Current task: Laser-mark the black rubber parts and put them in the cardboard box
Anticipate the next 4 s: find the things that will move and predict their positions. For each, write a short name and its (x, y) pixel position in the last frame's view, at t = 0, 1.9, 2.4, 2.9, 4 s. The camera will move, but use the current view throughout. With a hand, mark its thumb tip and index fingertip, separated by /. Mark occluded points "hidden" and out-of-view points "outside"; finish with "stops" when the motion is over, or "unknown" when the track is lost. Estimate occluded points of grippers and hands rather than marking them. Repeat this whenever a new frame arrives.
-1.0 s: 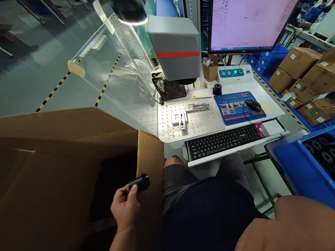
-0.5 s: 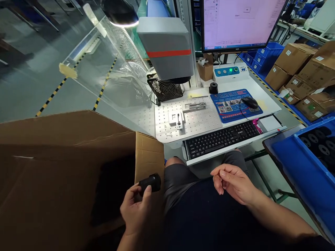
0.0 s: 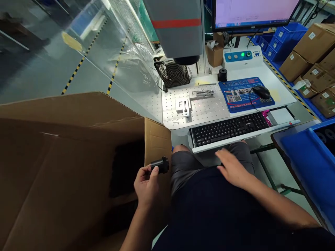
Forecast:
black cylindrical rubber part: (159, 166) (197, 99) (195, 99) stops
right hand: (218, 180)/(212, 177) (191, 103)/(199, 96) (190, 102)/(197, 95) (195, 106)/(199, 96) (193, 104)/(196, 98)

